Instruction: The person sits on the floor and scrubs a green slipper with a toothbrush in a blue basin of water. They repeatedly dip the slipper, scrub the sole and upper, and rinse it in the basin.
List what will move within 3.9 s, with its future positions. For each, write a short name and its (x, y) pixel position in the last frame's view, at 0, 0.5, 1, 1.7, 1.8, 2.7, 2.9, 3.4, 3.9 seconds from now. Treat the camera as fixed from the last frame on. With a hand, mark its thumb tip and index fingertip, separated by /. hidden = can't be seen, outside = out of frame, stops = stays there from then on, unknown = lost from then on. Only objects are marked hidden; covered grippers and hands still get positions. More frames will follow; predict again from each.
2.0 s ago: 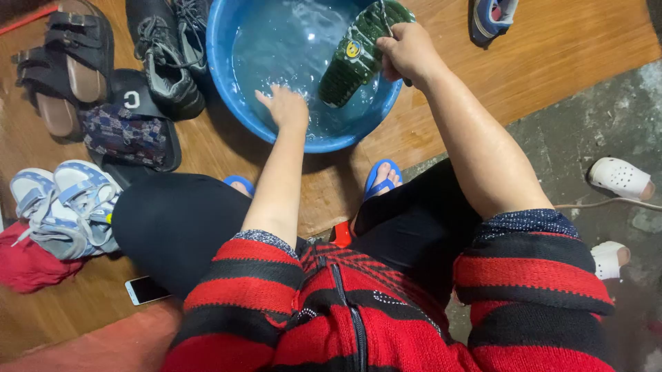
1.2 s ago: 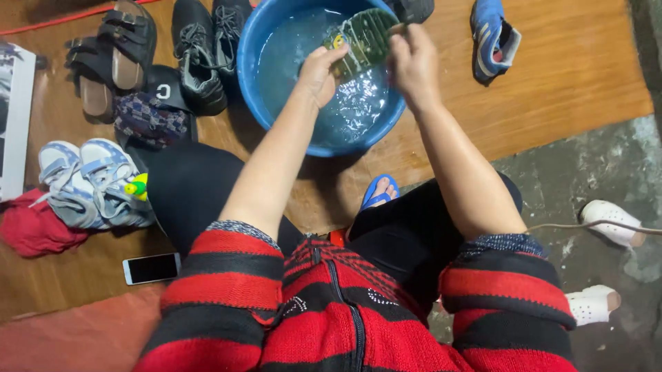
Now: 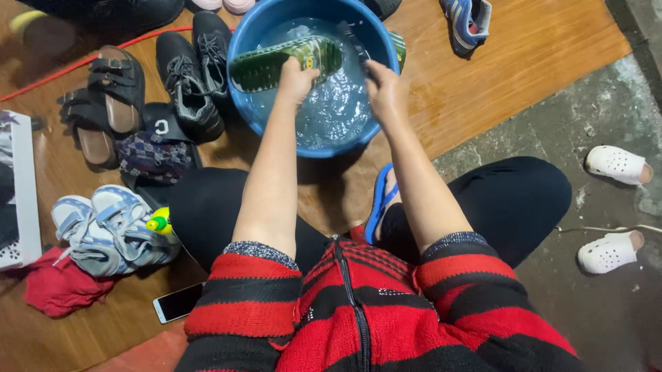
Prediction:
green slipper with smiley badge: (287, 63) (295, 65) (304, 66) (291, 68) (290, 69) (315, 58) (325, 59) (322, 55) (328, 54)
black toothbrush: (358, 50) (327, 63) (362, 54) (357, 50) (356, 49) (344, 58) (351, 51) stops
left hand: (317, 70)/(312, 64) (329, 77)/(325, 81) (334, 70)/(323, 86) (297, 61)/(286, 55) (299, 62)/(287, 57) (310, 52)/(302, 52) (316, 53)/(310, 54) (310, 51)/(312, 47) (315, 53)/(314, 50)
right hand: (368, 80)/(365, 61) (347, 87)/(342, 72) (377, 82)/(368, 63) (361, 93)/(356, 79) (371, 75)/(364, 62) (379, 73)/(360, 61) (378, 67)/(365, 55) (385, 62)/(366, 54) (383, 67)/(363, 56)

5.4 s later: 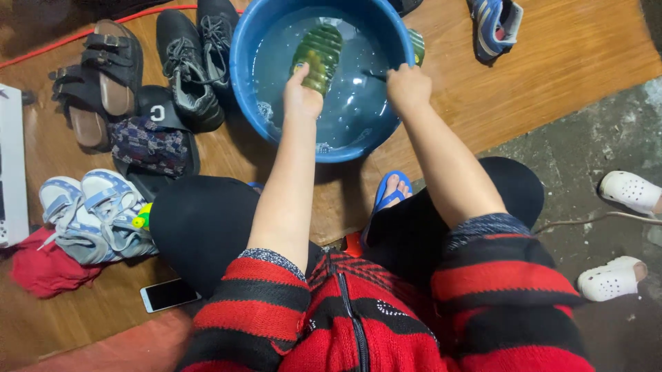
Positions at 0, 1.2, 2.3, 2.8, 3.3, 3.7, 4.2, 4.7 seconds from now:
green slipper with smiley badge: (316, 64) (326, 64) (336, 67) (327, 71) (333, 78) stops
black toothbrush: (380, 76) (355, 66) (366, 41) (379, 53) (380, 44) (383, 57) (378, 75) (384, 43)
left hand: (308, 64)/(307, 59) (311, 61)/(311, 57) (337, 57)/(323, 65) (332, 56)/(314, 67) (339, 65)/(320, 71) (342, 68)/(328, 73) (337, 71)/(321, 74) (338, 70)/(327, 72)
right hand: (396, 78)/(392, 80) (374, 79)/(369, 69) (397, 58)/(385, 39) (397, 56)/(396, 57) (401, 53)/(396, 45) (410, 60)/(398, 58) (407, 72)/(393, 69) (411, 42)/(402, 43)

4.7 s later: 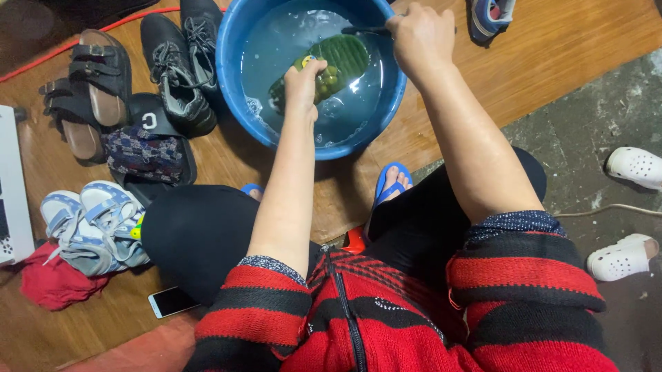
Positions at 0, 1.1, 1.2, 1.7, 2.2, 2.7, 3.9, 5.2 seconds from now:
green slipper with smiley badge: (321, 72) (304, 80) (308, 79) (306, 79) (314, 77) (316, 76) (310, 69) (335, 70)
black toothbrush: (370, 30) (373, 48) (365, 63) (362, 40) (365, 52) (362, 53) (376, 26) (348, 46)
left hand: (324, 63)/(314, 65) (311, 65)/(300, 73) (314, 66)/(306, 71) (311, 67)/(304, 72) (317, 66)/(309, 71) (316, 67)/(307, 72) (289, 55)/(295, 63) (355, 78)/(351, 78)
right hand: (397, 28)/(388, 29) (404, 49)/(380, 42) (404, 50)/(377, 52) (395, 30)/(378, 27) (391, 43)/(368, 47) (383, 49)/(372, 55) (421, 25)/(397, 18) (379, 44)/(369, 40)

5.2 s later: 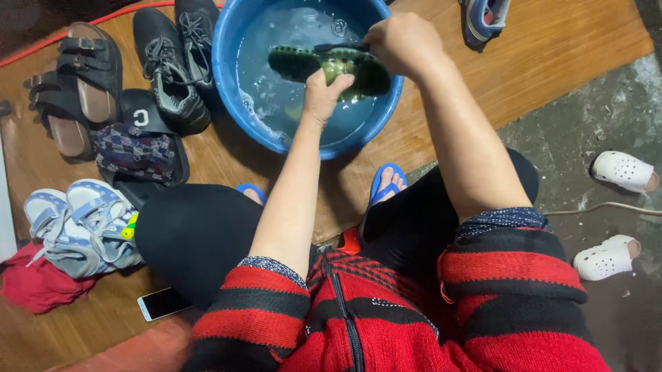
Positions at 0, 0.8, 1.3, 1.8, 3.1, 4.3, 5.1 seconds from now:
green slipper with smiley badge: (331, 70) (340, 76) (355, 86) (331, 71) (321, 65) (324, 68) (332, 81)
black toothbrush: (344, 46) (353, 49) (338, 34) (342, 43) (352, 50) (356, 29) (366, 32)
left hand: (351, 78)/(346, 78) (353, 83)/(352, 76) (366, 103)/(355, 101) (351, 82)/(350, 76) (342, 72)/(333, 82) (329, 70)/(319, 62) (321, 61)/(320, 67)
right hand: (375, 46)/(365, 41) (386, 48)/(378, 43) (365, 36)/(361, 30) (374, 43)/(368, 36) (387, 49)/(379, 42) (389, 35)/(380, 25) (393, 42)/(384, 33)

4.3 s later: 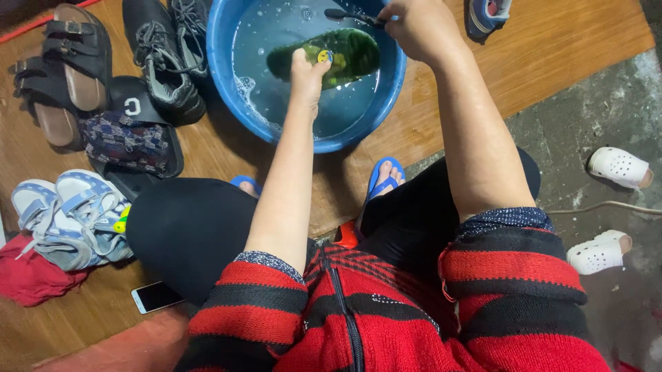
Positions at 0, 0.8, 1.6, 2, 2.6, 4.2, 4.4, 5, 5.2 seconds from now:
green slipper with smiley badge: (323, 58) (330, 71) (312, 53) (303, 46) (318, 48) (313, 47) (313, 51) (322, 45) (313, 44)
black toothbrush: (357, 18) (366, 20) (321, 106) (327, 83) (344, 15) (325, 54) (349, 16) (345, 31) (336, 48)
left hand: (328, 60)/(317, 51) (320, 50)/(319, 56) (287, 35)/(309, 31) (264, 26)/(293, 20) (272, 31)/(289, 42) (278, 41)/(303, 35) (276, 45)/(309, 31) (262, 37)/(307, 45) (254, 35)/(302, 21)
right hand: (390, 24)/(381, 13) (394, 31)/(385, 22) (333, 111)/(327, 102) (385, 45)/(374, 30) (367, 30)/(371, 30) (351, 62)/(350, 63) (366, 37)/(372, 38) (357, 43)/(365, 45) (357, 43)/(364, 48)

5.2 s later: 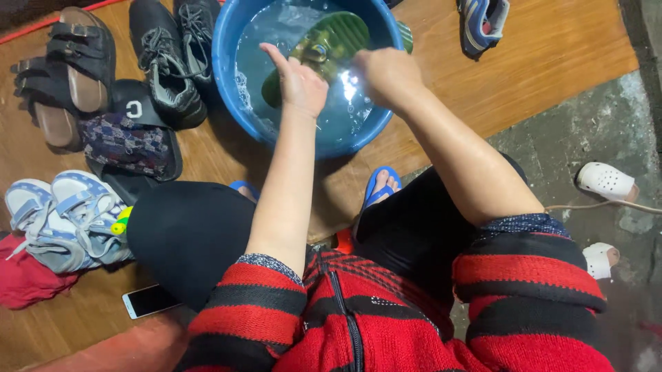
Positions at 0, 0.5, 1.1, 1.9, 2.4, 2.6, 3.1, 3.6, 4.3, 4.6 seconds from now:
green slipper with smiley badge: (318, 57) (325, 57) (327, 61) (315, 59) (319, 50) (329, 53) (332, 55) (331, 55) (313, 43) (301, 43)
black toothbrush: (339, 62) (355, 42) (364, 31) (352, 49) (353, 52) (348, 51) (349, 26) (361, 21) (384, 90) (350, 100)
left hand: (262, 47)/(308, 35) (297, 39)/(306, 37) (335, 56)/(331, 42) (322, 66)/(312, 48) (317, 67)/(300, 69) (324, 67)/(308, 67) (343, 60)/(334, 42) (328, 41)/(337, 42) (315, 64)/(305, 57) (303, 57)/(297, 54)
right hand: (360, 58)/(366, 63) (371, 53)/(377, 52) (374, 45)/(382, 37) (374, 63)/(381, 59) (371, 67)/(381, 66) (367, 64)/(373, 59) (357, 52)/(367, 41) (361, 38)/(367, 33) (392, 90)/(389, 91) (372, 94)/(370, 100)

